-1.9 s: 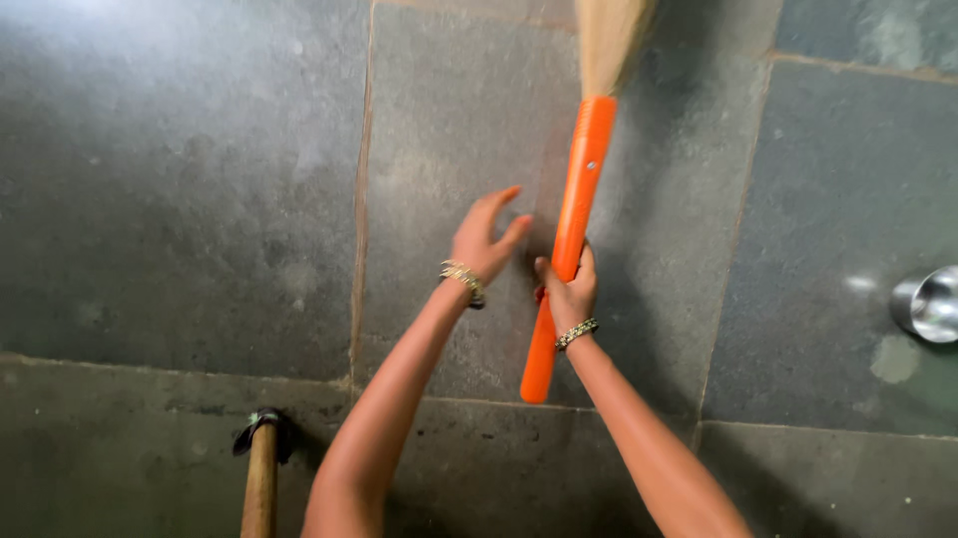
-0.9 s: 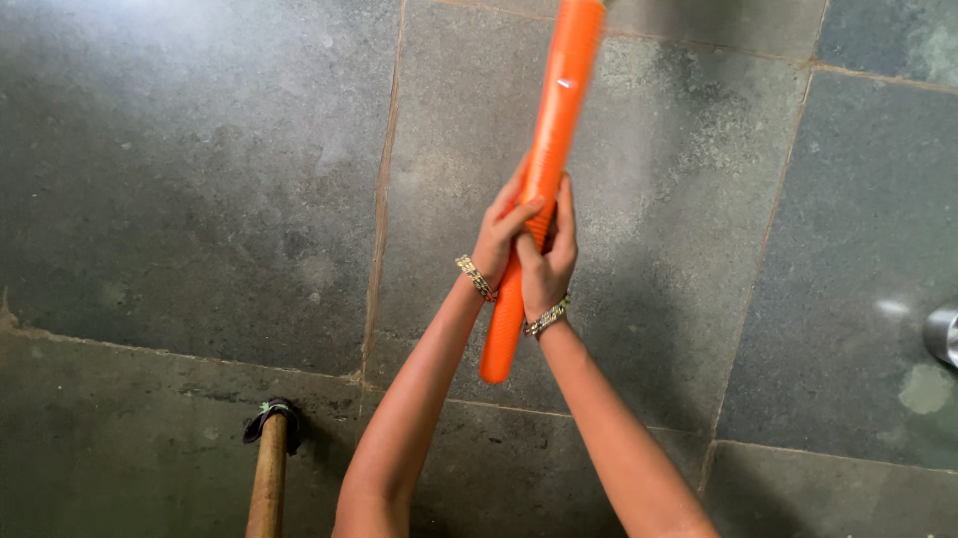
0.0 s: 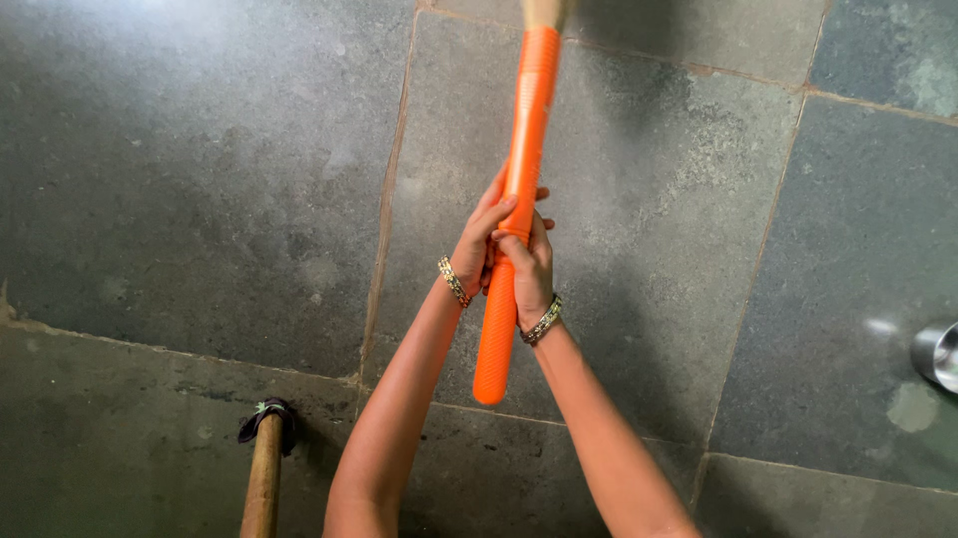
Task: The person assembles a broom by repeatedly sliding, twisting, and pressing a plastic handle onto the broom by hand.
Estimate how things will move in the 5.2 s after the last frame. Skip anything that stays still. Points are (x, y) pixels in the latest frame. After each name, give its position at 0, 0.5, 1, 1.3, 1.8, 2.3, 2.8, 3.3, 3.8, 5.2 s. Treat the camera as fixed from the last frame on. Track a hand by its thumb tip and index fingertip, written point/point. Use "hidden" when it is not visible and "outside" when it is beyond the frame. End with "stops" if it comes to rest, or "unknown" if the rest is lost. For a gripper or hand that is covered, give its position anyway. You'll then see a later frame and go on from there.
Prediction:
grass broom with orange plastic handle: (533, 93) (447, 112) (581, 158) (503, 129) (477, 122) (709, 217) (544, 111) (697, 196) (543, 146) (469, 123)
left hand: (506, 197)/(511, 158) (477, 212)/(450, 170) (538, 242)/(543, 194) (498, 233)/(491, 188) (470, 223)/(456, 183) (632, 280)/(633, 245) (530, 214)/(525, 178) (601, 258)/(611, 223) (527, 223)/(525, 186) (460, 161)/(482, 165)
right hand: (501, 230)/(500, 216) (472, 245)/(470, 232) (520, 255)/(515, 239) (482, 244)/(478, 232) (474, 253)/(483, 242) (612, 266)/(634, 260) (515, 227)/(547, 181) (576, 250)/(626, 241) (514, 226)/(556, 185) (461, 255)/(477, 201)

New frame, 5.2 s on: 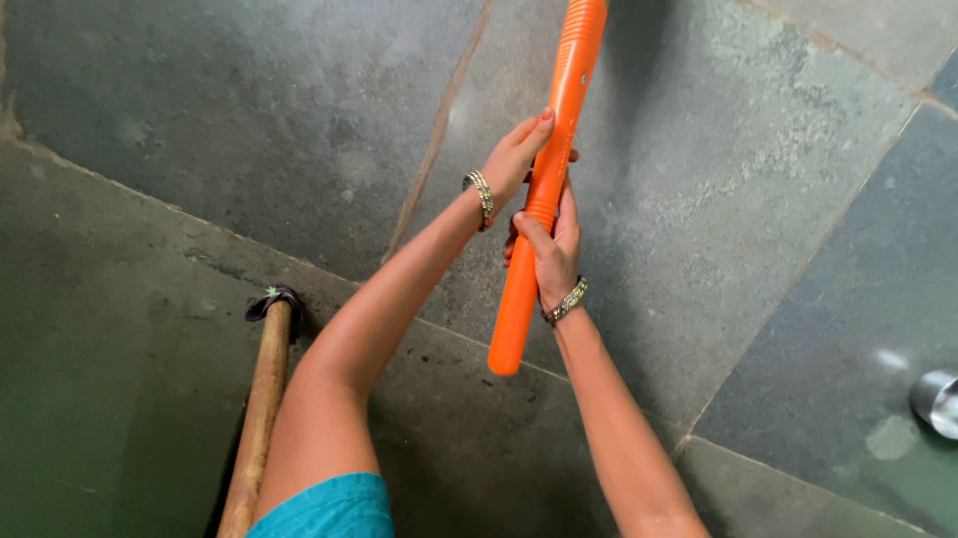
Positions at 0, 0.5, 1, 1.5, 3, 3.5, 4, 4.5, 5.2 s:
grass broom with orange plastic handle: (572, 75) (529, 39) (499, 141) (527, 52) (617, 74) (463, 17) outside (693, 3) (673, 50)
left hand: (545, 114)/(562, 126) (525, 69)/(546, 75) (514, 164)/(530, 169) (550, 69)/(494, 23) (589, 168)/(573, 165) (478, 4)/(457, 3) (669, 76)/(660, 69) (614, 246)/(616, 205) (542, 239)/(603, 123)
right hand: (522, 213)/(552, 162) (523, 196)/(530, 167) (561, 242)/(569, 189) (561, 180)/(581, 130) (530, 195)/(584, 160) (511, 206)/(526, 164) (623, 171)/(662, 115) (614, 157)/(597, 131) (583, 176)/(574, 172)

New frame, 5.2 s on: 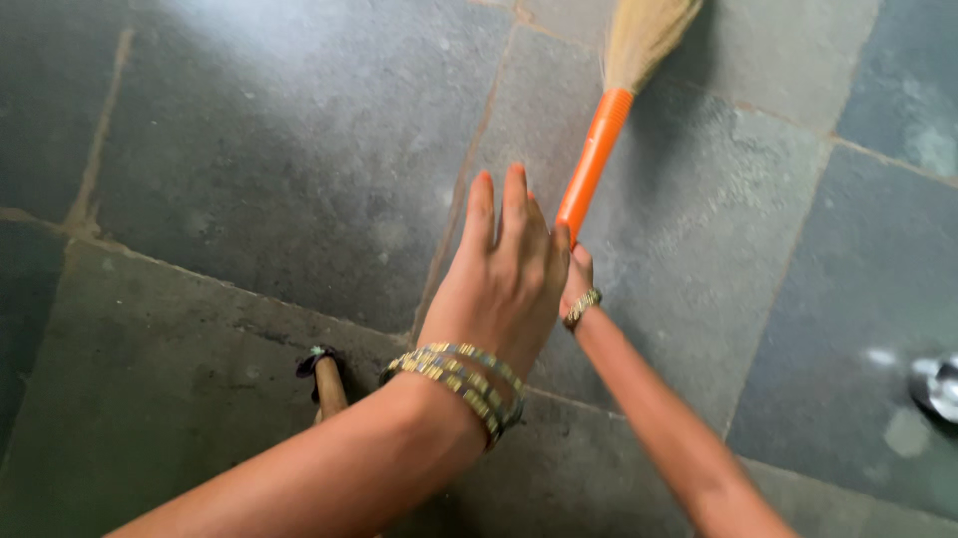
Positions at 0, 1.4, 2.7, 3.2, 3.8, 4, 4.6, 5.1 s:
grass broom with orange plastic handle: (602, 134) (811, 357) (800, 196) (837, 212) (759, 166) (779, 189) (729, 174) (675, 183)
left hand: (534, 289)/(556, 204) (731, 382)/(735, 345) (754, 262)/(738, 233) (778, 262)/(761, 214) (745, 242)/(720, 197) (739, 250)/(722, 202) (704, 238)/(689, 192) (651, 262)/(645, 224)
right hand: (560, 238)/(551, 237) (695, 362)/(687, 347) (767, 278)/(737, 259) (767, 276)/(734, 252) (725, 251)/(690, 240) (733, 255)/(701, 237) (684, 251)/(655, 247) (640, 272)/(617, 271)

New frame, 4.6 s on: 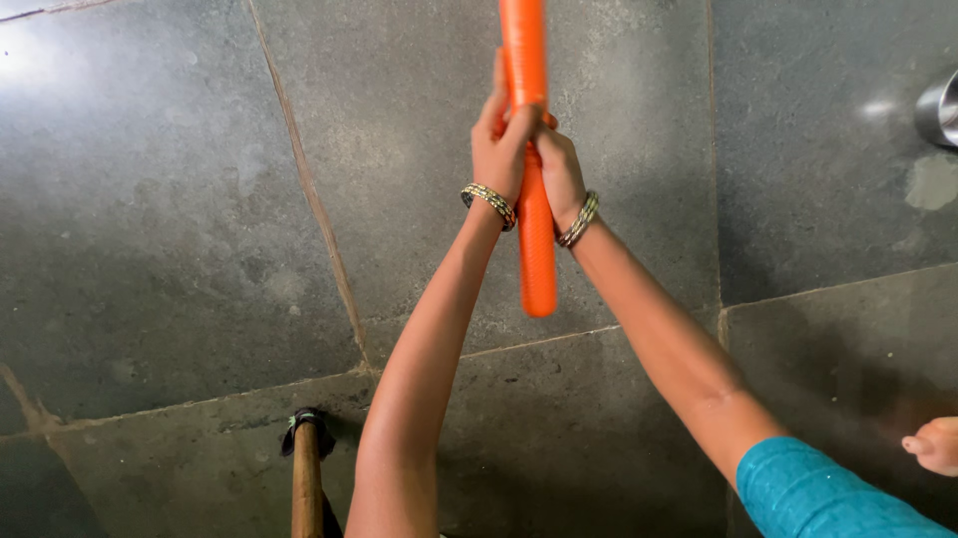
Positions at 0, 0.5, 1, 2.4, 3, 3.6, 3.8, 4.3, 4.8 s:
grass broom with orange plastic handle: (522, 12) (495, 47) (642, 106) (605, 162) (534, 194) (506, 215) (495, 197) (589, 256) (646, 194)
left hand: (530, 100)/(501, 54) (509, 147)/(491, 108) (595, 196)/(593, 153) (545, 232)/(546, 219) (490, 225)/(482, 192) (474, 251)/(447, 225) (455, 238)/(431, 212) (547, 278)/(516, 252) (607, 233)/(586, 205)
right hand: (526, 121)/(500, 131) (516, 158)/(499, 168) (593, 204)/(566, 197) (539, 238)/(515, 237) (450, 337)/(447, 339) (482, 229)/(456, 198) (465, 218)/(439, 189) (548, 264)/(544, 227) (601, 204)/(596, 188)

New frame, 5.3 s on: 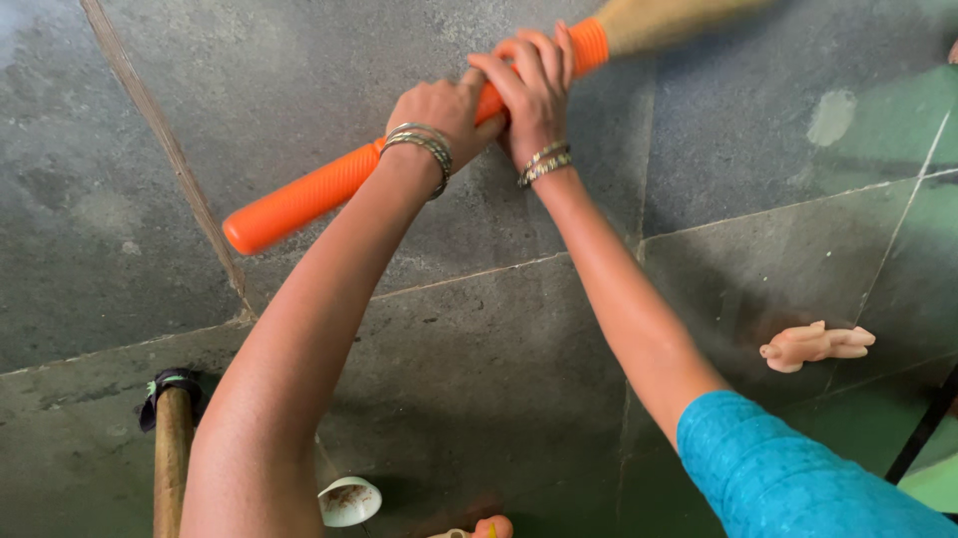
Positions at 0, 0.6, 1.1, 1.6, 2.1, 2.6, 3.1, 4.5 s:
grass broom with orange plastic handle: (539, 67) (511, 30) (278, 14) (271, 56) outside (301, 7) (210, 8) outside
left hand: (502, 124)/(471, 87) (468, 106)/(463, 117) outside/(289, 11) (249, 18)/(267, 37) (341, 48)/(357, 35) (289, 101)/(326, 123) (227, 74)/(249, 62) outside
right hand: (496, 73)/(482, 49) (447, 74)/(449, 71) (387, 82)/(388, 2) (355, 55)/outside (360, 4)/outside (322, 71)/(310, 15) (228, 61)/(213, 15) outside

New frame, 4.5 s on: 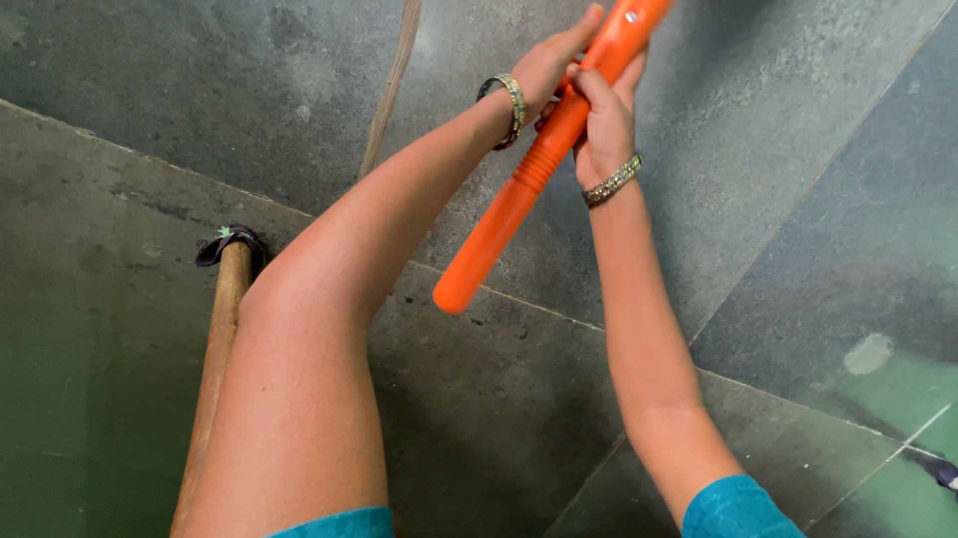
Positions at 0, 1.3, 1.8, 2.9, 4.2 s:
grass broom with orange plastic handle: (632, 19) (712, 34) (644, 28) (668, 69) (708, 94)
left hand: (593, 22)/(601, 46) (644, 50)/(638, 60) (590, 6)/(603, 20) (631, 110)/(643, 70) (677, 139)/(672, 93)
right hand: (586, 69)/(647, 24) (661, 62)/(746, 41) (599, 79)/(648, 11) (609, 108)/(667, 93) (657, 126)/(711, 107)

